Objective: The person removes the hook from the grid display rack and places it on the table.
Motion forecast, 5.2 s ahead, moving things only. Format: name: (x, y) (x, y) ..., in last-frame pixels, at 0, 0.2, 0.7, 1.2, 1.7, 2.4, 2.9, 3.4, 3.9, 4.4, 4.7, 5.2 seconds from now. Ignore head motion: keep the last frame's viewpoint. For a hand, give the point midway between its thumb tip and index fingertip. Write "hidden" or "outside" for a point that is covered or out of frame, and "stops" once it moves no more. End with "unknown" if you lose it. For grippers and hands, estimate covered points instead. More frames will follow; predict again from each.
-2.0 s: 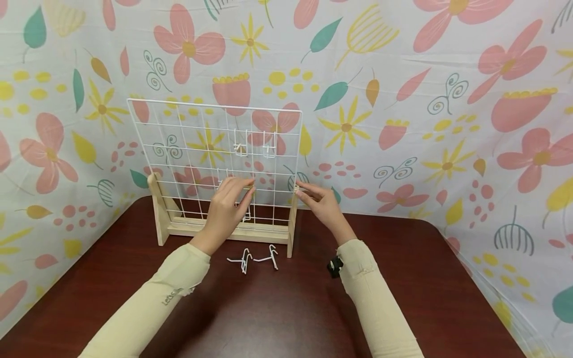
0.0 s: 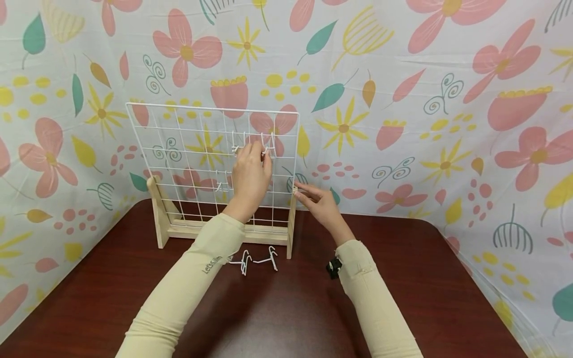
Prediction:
white wire hook: (268, 147) (268, 146) (269, 142) (275, 148) (280, 164) (276, 183) (264, 200) (255, 216) (243, 229) (234, 243) (230, 248) (225, 254)
left hand: (275, 154) (275, 153) (276, 151) (280, 159) (285, 172) (279, 192) (266, 206) (257, 222) (245, 234) (235, 246) (230, 251) (226, 255)

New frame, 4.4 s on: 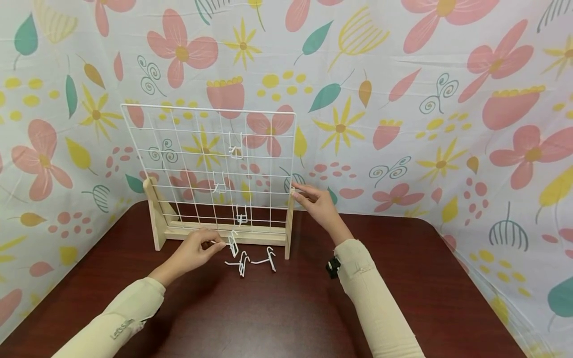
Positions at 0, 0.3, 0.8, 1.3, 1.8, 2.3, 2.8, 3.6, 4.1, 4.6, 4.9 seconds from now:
white wire hook: (232, 244) (227, 250) (222, 256) (221, 257) stops
left hand: (233, 248) (228, 252) (224, 256) (223, 258) (223, 258) (222, 257) (221, 258) (219, 248) (225, 233) (232, 218) (241, 213)

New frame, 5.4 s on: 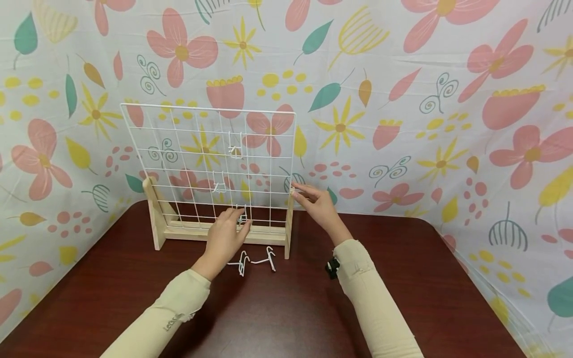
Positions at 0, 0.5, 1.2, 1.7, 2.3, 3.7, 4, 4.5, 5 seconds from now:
white wire hook: (243, 218) (243, 218) (241, 217) (242, 217) (244, 210) (243, 220) (246, 224) (254, 244) (264, 260)
left hand: (257, 216) (253, 218) (249, 224) (246, 226) (246, 221) (240, 228) (242, 235) (248, 252) (256, 268)

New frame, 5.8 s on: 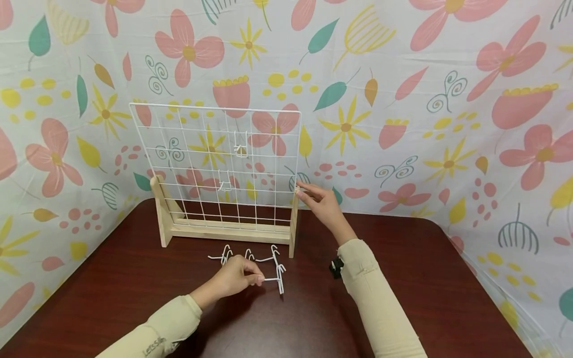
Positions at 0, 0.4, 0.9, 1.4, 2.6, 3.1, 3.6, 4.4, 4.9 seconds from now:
left hand: (271, 281) (273, 287) (273, 290) (274, 289) (272, 275) (267, 251) (262, 226) (237, 192) (230, 187)

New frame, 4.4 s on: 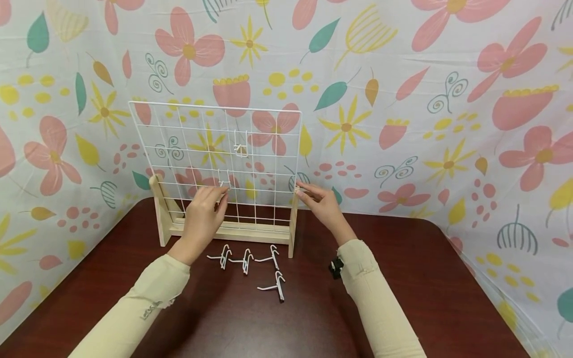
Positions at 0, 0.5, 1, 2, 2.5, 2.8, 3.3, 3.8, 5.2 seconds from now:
white wire hook: (224, 181) (224, 183) (224, 182) (227, 177) (242, 192) (249, 216) (252, 248) (251, 272) (251, 284)
left hand: (237, 192) (229, 186) (227, 187) (230, 183) (239, 199) (244, 220) (248, 249) (251, 270) (246, 282)

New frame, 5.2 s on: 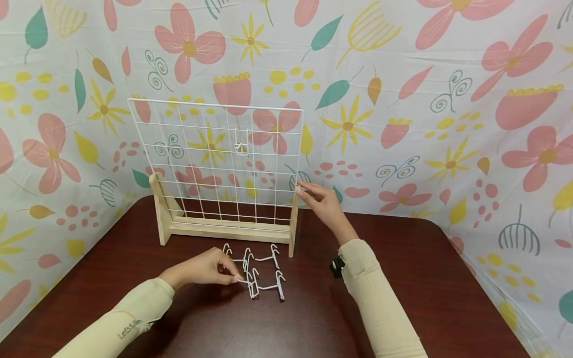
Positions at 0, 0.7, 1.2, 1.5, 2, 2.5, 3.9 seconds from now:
left hand: (246, 282) (244, 286) (243, 286) (245, 283) (247, 238) (249, 182) (250, 145)

